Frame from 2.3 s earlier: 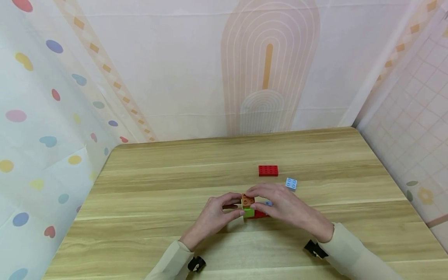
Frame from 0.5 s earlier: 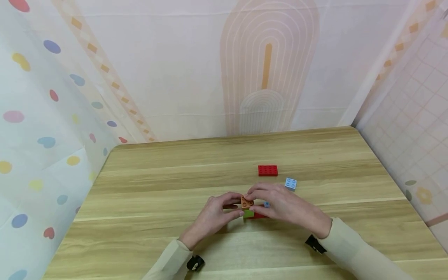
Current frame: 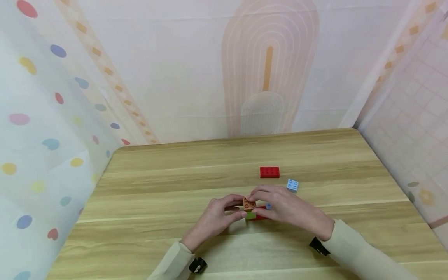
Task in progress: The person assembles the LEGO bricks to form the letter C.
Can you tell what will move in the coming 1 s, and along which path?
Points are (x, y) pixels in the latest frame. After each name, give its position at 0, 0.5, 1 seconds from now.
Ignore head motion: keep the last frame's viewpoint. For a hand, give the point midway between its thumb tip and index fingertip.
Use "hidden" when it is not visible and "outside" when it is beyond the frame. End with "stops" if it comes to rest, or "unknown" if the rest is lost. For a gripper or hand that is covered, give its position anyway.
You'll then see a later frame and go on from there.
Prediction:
right hand: (240, 207) (250, 195) (261, 177)

